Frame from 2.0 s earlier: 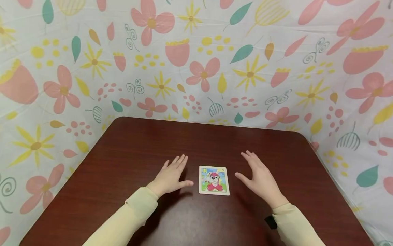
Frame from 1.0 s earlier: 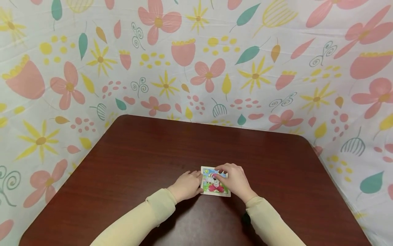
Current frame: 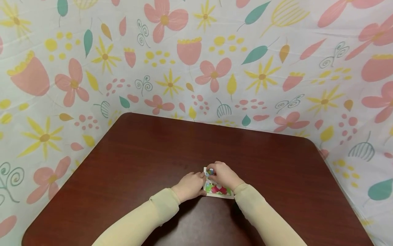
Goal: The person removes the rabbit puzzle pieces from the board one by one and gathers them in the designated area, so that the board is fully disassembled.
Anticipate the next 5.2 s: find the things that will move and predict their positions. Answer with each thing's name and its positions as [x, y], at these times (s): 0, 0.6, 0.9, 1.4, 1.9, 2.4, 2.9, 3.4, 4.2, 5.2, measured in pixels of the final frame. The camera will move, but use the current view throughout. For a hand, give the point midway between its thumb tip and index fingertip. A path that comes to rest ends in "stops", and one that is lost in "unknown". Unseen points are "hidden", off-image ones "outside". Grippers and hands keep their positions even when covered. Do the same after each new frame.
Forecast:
corner puzzle piece with yellow sun: [210, 172] [209, 172] [208, 172] [208, 172] [209, 171] [209, 173] [211, 172] [228, 174] [241, 175] [241, 176]
right hand: [213, 174] [212, 175] [212, 175] [213, 174] [214, 173] [216, 170] [220, 168] [237, 169] [248, 171] [238, 167]

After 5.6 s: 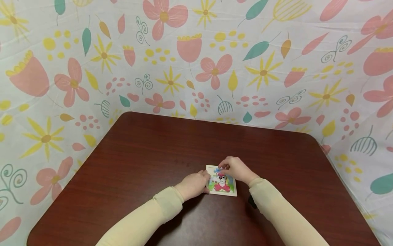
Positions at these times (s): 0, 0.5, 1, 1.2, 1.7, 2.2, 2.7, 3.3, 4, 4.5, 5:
blue and red puzzle piece: [219, 171] [219, 170] [219, 170] [219, 170] [220, 169] [219, 170] [222, 169] [238, 170] [254, 173] [257, 174] [257, 174]
right hand: [225, 171] [222, 174] [223, 174] [223, 174] [222, 171] [223, 168] [228, 165] [244, 166] [260, 170] stops

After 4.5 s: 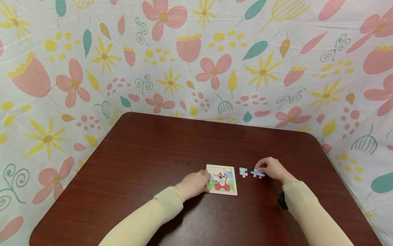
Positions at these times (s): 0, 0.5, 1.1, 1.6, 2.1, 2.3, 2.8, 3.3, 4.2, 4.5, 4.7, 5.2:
right hand: [263, 170] [262, 170] [254, 166] [237, 167] [232, 172] [231, 173] [231, 174] [232, 173] [232, 171] [233, 168] stops

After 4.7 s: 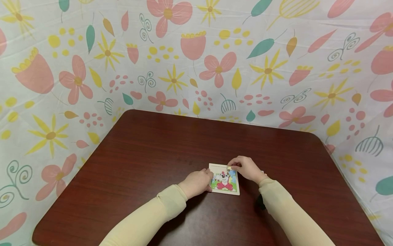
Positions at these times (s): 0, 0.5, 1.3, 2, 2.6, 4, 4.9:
yellow and blue corner puzzle piece: [231, 170] [232, 170] [231, 171] [231, 171] [231, 172] [249, 180] [250, 183]
left hand: [218, 183] [218, 183] [223, 183] [232, 188] stops
right hand: [236, 167] [237, 167] [236, 167] [235, 168] [236, 168] [255, 175] [255, 178]

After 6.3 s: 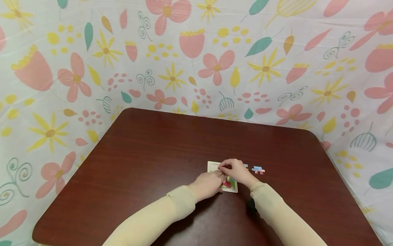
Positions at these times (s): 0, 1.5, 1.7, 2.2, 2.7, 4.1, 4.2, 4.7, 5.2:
white and gray puzzle piece: hidden [214, 175] [214, 175] [214, 174] [213, 174] [215, 174] [216, 174] [222, 175] [238, 177]
left hand: [231, 183] [216, 186] stops
right hand: [225, 169] [219, 174] [219, 174] [220, 174] [220, 174] [221, 170] [221, 170] [228, 170] [243, 172]

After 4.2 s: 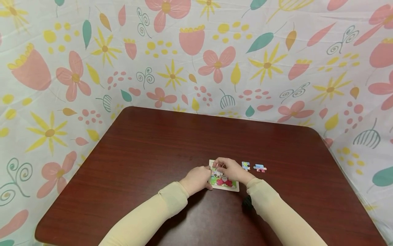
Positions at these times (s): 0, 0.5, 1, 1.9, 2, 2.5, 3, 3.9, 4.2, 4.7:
white and gray puzzle piece: [217, 173] [224, 174] [239, 176] [263, 181] stops
right hand: [222, 168] [230, 169] [244, 170] [267, 176] [268, 176] [268, 176] [269, 165] [232, 173] stops

